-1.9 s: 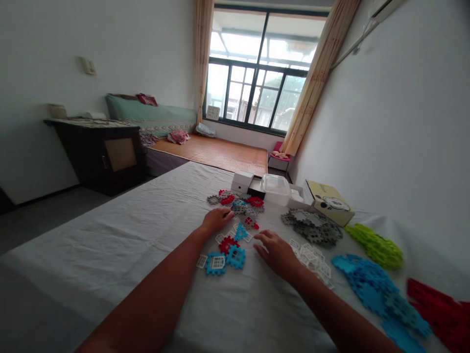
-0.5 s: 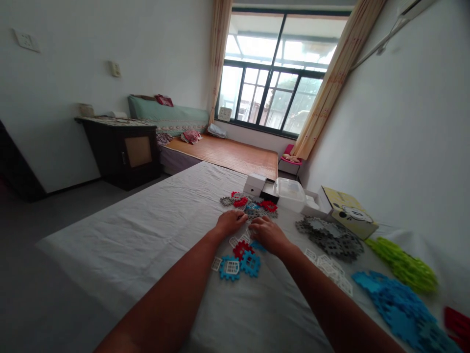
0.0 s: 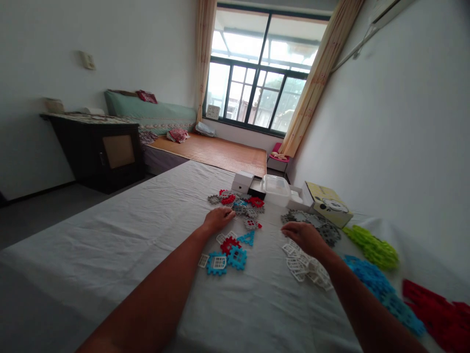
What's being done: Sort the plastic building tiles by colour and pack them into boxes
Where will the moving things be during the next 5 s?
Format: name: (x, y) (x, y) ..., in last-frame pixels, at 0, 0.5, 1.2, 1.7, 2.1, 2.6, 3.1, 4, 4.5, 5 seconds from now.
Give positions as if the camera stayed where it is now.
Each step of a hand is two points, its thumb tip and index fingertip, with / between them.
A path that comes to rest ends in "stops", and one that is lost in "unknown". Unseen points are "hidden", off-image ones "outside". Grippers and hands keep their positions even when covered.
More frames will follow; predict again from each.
blue triangular tile: (248, 238) (248, 238) (248, 238) (248, 238) (248, 238) (248, 238) (248, 238) (248, 238) (248, 238) (265, 248)
white lattice window tile: (219, 262) (219, 262) (219, 262) (217, 259) (213, 260) (212, 258) (246, 242) hidden hidden hidden
right hand: (283, 233)/(281, 236) (241, 239)/(228, 234) (284, 240)/(281, 239) (220, 276)/(214, 267) (224, 274)/(216, 269) (211, 264)/(209, 255) (252, 246)/(250, 247) (209, 254)/(208, 257) (280, 246)/(274, 240) (264, 250)/(254, 245)

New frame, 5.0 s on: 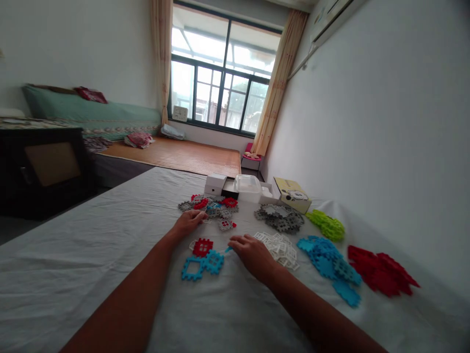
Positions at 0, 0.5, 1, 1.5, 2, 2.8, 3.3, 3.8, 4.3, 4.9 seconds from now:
blue triangular tile: (231, 247) (325, 264) hidden hidden hidden hidden hidden hidden hidden hidden
blue square tile with four holes: (213, 262) (213, 262) (214, 262) (334, 268) hidden hidden hidden hidden hidden hidden
blue square frame tile: (193, 269) (193, 269) (193, 269) (193, 269) (192, 270) (323, 265) hidden hidden hidden hidden
red square tile with four holes: (203, 247) (203, 247) (203, 247) (203, 247) (203, 247) (203, 247) (201, 249) (305, 237) hidden hidden
left hand: (206, 214)/(207, 219) (206, 215)/(207, 220) (206, 216)/(207, 221) (206, 216)/(207, 221) (205, 216)/(207, 222) (207, 217)/(207, 222) (205, 216)/(206, 221) (207, 215)/(207, 220) (206, 216)/(206, 221) (195, 210)/(195, 204)
right hand: (238, 250)/(229, 247) (325, 274)/(319, 261) (214, 276)/(214, 256) (327, 270)/(332, 261) (200, 291)/(192, 272) (320, 269)/(319, 255) (205, 262)/(202, 243) (308, 248)/(306, 234) (343, 235)/(342, 236) (229, 203)/(228, 199)

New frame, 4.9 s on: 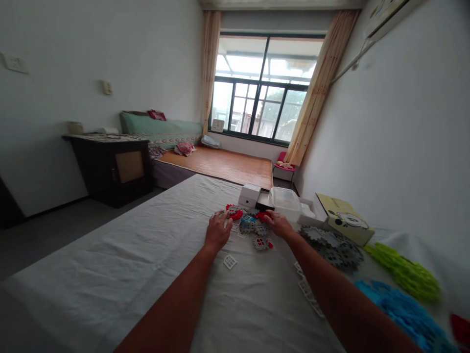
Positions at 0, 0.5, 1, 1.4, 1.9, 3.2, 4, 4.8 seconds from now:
left hand: (231, 220)/(231, 213) (220, 215)/(222, 212) (219, 214)/(221, 211) (239, 224)/(242, 225) (238, 221)/(241, 229) (239, 224)/(241, 232) stops
right hand: (265, 217)/(264, 213) (236, 205)/(237, 208) (233, 227)/(232, 219) (255, 224)/(249, 220) (264, 247)/(259, 240) (327, 224)/(324, 218) (288, 244)/(284, 239) (269, 285)/(268, 274)

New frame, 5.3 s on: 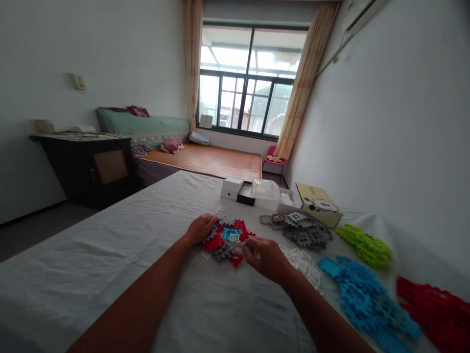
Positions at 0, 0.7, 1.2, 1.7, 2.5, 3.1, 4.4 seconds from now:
grey toothed tile: (241, 251) (285, 225) hidden hidden hidden hidden hidden
right hand: (249, 247)/(248, 253) (283, 224)/(283, 222) (257, 245)/(253, 244) unknown

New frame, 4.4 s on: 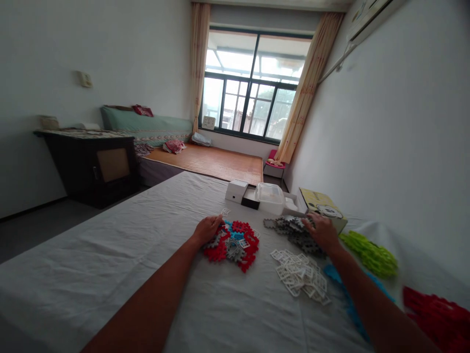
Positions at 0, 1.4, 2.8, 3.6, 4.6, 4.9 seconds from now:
right hand: (301, 221)/(303, 217) (316, 228)/(317, 229) (270, 234)/(267, 229) (254, 245)/(253, 236) (302, 245)/(300, 248) (343, 282)/(334, 276)

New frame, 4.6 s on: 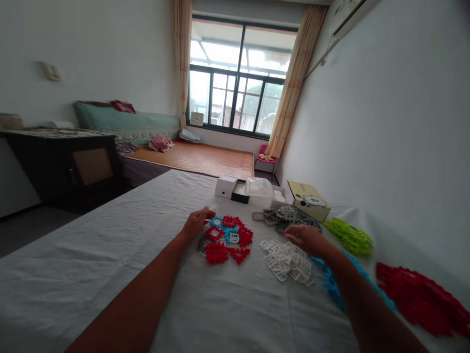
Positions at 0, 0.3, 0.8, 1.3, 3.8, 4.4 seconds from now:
small white four-pane tile: (234, 237) (234, 237) (234, 237) (235, 240) (242, 246) (242, 246)
right hand: (287, 235)/(286, 237) (325, 265)/(317, 261) (249, 250)/(241, 244) (232, 240)/(230, 239) (337, 242)/(332, 243) (220, 231)/(214, 220)

